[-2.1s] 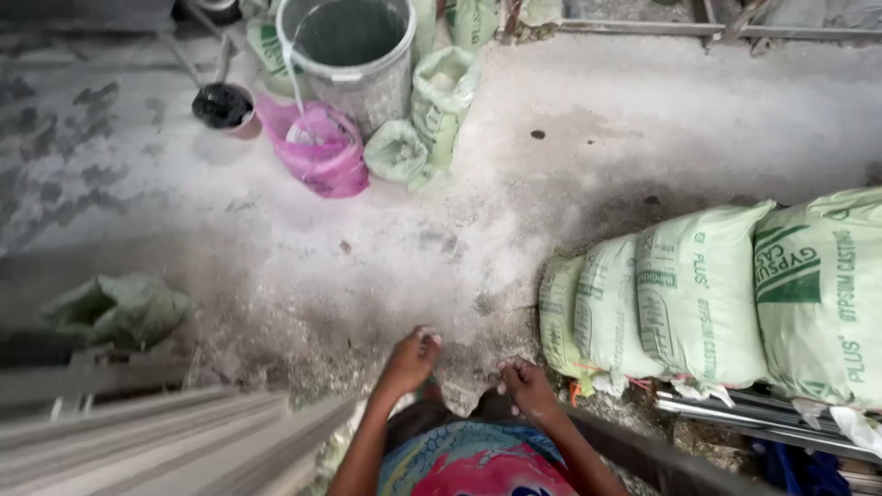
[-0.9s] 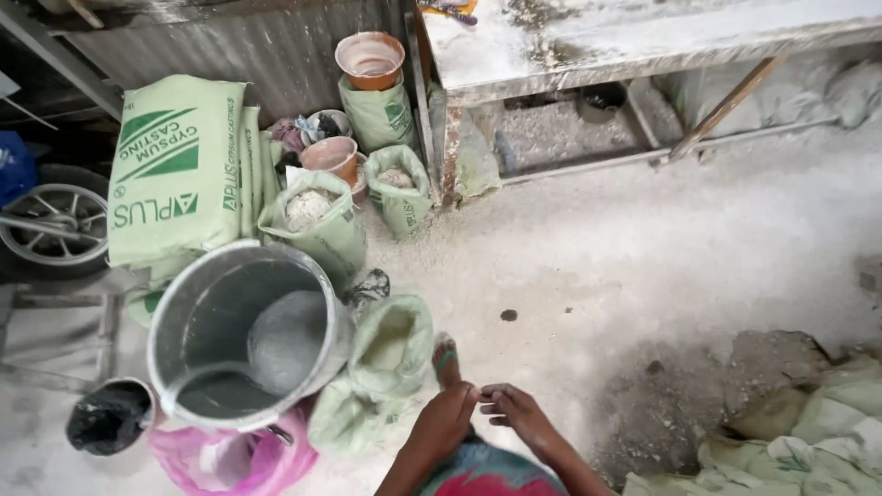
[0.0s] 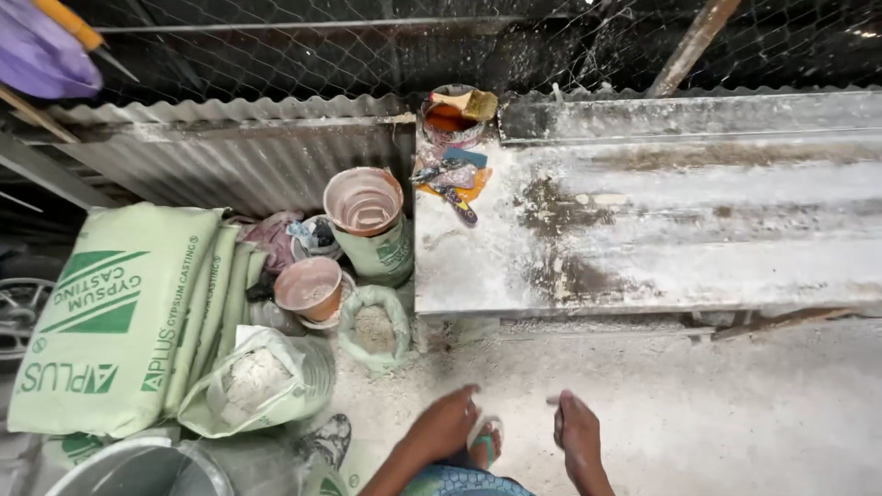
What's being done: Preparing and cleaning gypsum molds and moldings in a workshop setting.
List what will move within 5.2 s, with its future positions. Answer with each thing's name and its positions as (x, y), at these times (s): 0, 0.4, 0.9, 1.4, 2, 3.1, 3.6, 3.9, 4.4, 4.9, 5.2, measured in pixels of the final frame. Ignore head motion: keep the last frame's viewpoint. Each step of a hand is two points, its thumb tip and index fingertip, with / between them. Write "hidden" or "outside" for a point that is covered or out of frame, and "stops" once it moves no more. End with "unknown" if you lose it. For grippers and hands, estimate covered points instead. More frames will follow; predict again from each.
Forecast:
orange plastic scraper: (460, 183) (460, 183) (460, 183) (474, 195) (414, 198) (470, 232) (477, 227) (528, 214) (541, 182) (563, 167) (599, 160)
putty knife with purple and yellow handle: (456, 201) (456, 201) (456, 201) (475, 187) stops
left hand: (475, 411)/(477, 389) (491, 246)/(480, 237) (484, 221)/(445, 202) (433, 205)/(425, 217) (374, 221)/(373, 226) (465, 229)/(456, 218) (466, 225)/(456, 214) (522, 215)/(511, 204) (531, 182)/(523, 175) (557, 169)/(548, 157) (596, 165)/(590, 157)
right hand: (568, 392)/(547, 404) (555, 265)/(549, 262) (494, 233)/(493, 211) (497, 215)/(487, 199) (495, 212)/(486, 202) (573, 222)/(568, 219) (638, 247)/(638, 237) (637, 249)/(641, 236) (638, 242)/(640, 233) stops

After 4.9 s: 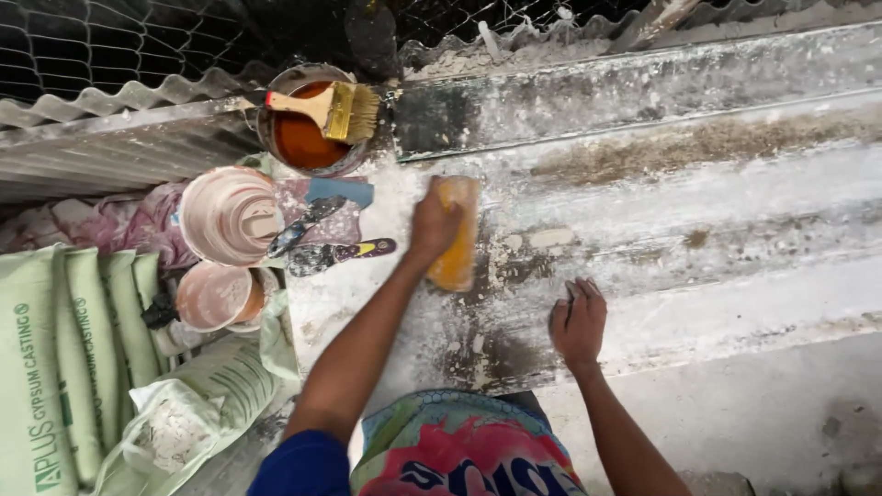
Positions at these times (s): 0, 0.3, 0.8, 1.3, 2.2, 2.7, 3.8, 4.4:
orange plastic scraper: (453, 234) (500, 228) (499, 250) (503, 276) (508, 295) (535, 284) (498, 277) (421, 402)
left hand: (456, 206)/(444, 181) (508, 199)/(501, 180) (501, 222)/(492, 207) (498, 249)/(480, 232) (515, 267)/(470, 247) (541, 255)/(519, 241) (499, 250)/(480, 232) (401, 373)/(381, 365)
right hand: (562, 301)/(567, 282) (560, 302)/(569, 284) (564, 304)/(576, 281) (662, 277)/(679, 252) (661, 269)/(668, 239) (654, 271)/(664, 239) (660, 272)/(669, 240) (670, 284)/(667, 260)

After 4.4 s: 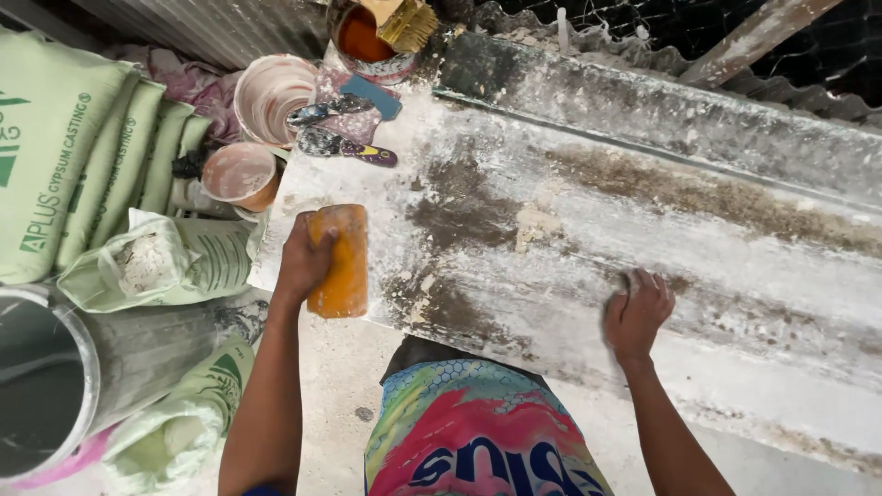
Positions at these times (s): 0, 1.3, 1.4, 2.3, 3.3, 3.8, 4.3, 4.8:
orange plastic scraper: (338, 260) (394, 259) (382, 261) (429, 241) (268, 252) (254, 214) (357, 287) (404, 319)
left hand: (333, 228)/(323, 219) (389, 227)/(383, 217) (380, 229)/(374, 218) (430, 213)/(424, 193) (291, 244)/(282, 218) (245, 240)/(255, 208) (340, 316)/(359, 323) (394, 349)/(408, 355)
right hand: (620, 292)/(627, 269) (519, 315)/(532, 297) (516, 315)/(528, 297) (517, 318)/(527, 299) (515, 310)/(522, 292) (514, 316)/(522, 299) (513, 324)/(521, 307) (513, 326)/(521, 311)

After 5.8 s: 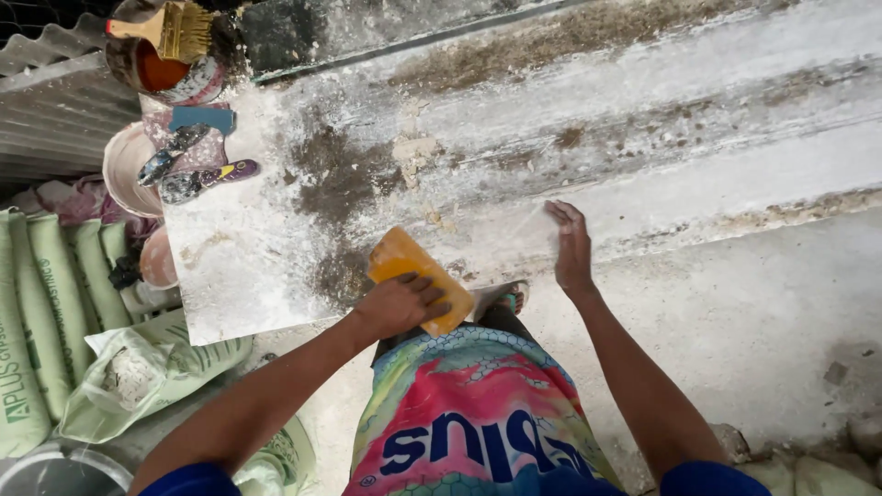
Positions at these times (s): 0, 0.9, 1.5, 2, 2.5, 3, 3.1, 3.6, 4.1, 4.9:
orange plastic scraper: (420, 281) (529, 271) (378, 233) (310, 184) (299, 150) (275, 147) (280, 137) (311, 123) (306, 150) (185, 194)
putty knife with purple and yellow handle: (209, 178) (209, 178) (209, 178) (209, 178) (209, 178) (209, 178) (209, 178) (209, 178) (209, 178) (172, 197)
left hand: (432, 308)/(444, 306) (517, 300)/(528, 293) (363, 223)/(335, 216) (352, 195)/(330, 176) (334, 168)/(317, 145) (322, 176)/(305, 160) (324, 169)/(307, 148) (352, 154)/(339, 131) (340, 164)/(314, 145) (218, 179)/(212, 179)
right hand: (566, 225)/(555, 203) (605, 211)/(594, 193) (601, 194)/(594, 178) (585, 187)/(588, 165) (579, 191)/(585, 168) (598, 172)/(606, 150) (587, 177)/(595, 157) (586, 173)/(594, 151) (590, 170)/(593, 149) (527, 153)/(527, 135)

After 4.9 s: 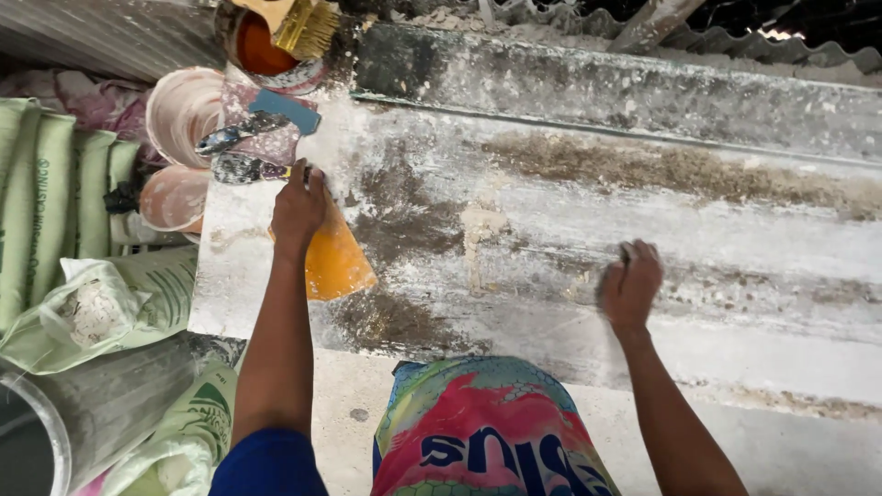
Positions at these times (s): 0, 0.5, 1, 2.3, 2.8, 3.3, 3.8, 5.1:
putty knife with purple and yellow handle: (266, 171) (356, 226) (408, 203) (406, 221) (438, 227) (451, 228) (474, 219) (511, 265)
left hand: (316, 170)/(305, 163) (369, 272)/(373, 260) (392, 247)/(401, 216) (376, 237)/(396, 233) (410, 236)/(435, 233) (422, 233)/(447, 232) (443, 229)/(466, 227) (457, 272)/(483, 270)
right hand: (616, 263)/(619, 244) (592, 266)/(599, 246) (593, 269)/(599, 247) (595, 268)/(603, 247) (590, 267)/(598, 247) (592, 270)/(599, 247) (593, 270)/(602, 249) (658, 320)/(675, 301)

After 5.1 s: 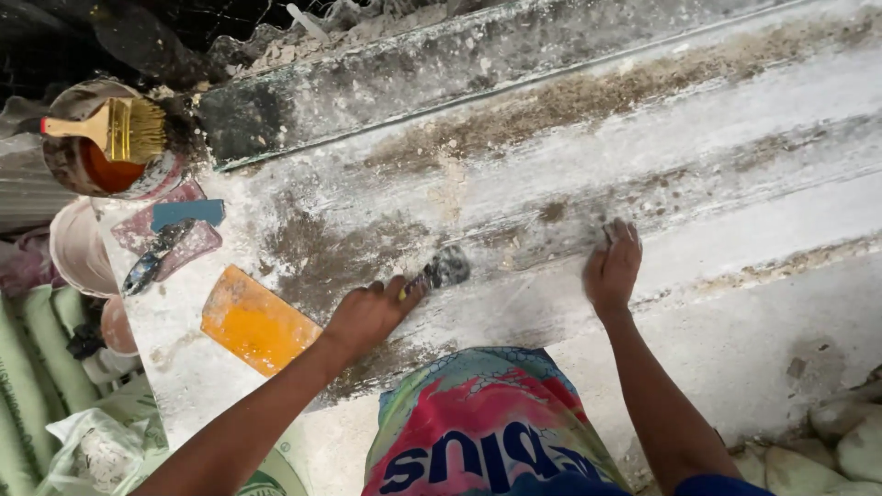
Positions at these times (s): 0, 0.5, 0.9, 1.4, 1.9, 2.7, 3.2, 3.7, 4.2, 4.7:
orange plastic scraper: (259, 322) (259, 322) (259, 322) (259, 322) (259, 322) (248, 315) (262, 325) (368, 276) (432, 261) (457, 209)
putty knife with purple and yellow handle: (425, 280) (490, 282) (566, 259) (349, 279) (270, 242) (163, 238) stops
left hand: (396, 299)/(419, 285) (469, 296)/(486, 289) (543, 270)/(551, 268) (327, 295)/(342, 276) (272, 257)/(287, 277) (271, 306)/(227, 340) (263, 320)/(253, 324) (370, 270)/(359, 251) (435, 255)/(421, 235) (464, 200)/(440, 174)
right hand: (601, 249)/(608, 224) (619, 249)/(606, 227) (619, 251)/(609, 227) (577, 243)/(584, 220) (566, 239)/(572, 216) (446, 282)/(437, 266) (507, 268)/(504, 248) (533, 254)/(531, 233) (552, 248)/(559, 221) (548, 251)/(556, 220)

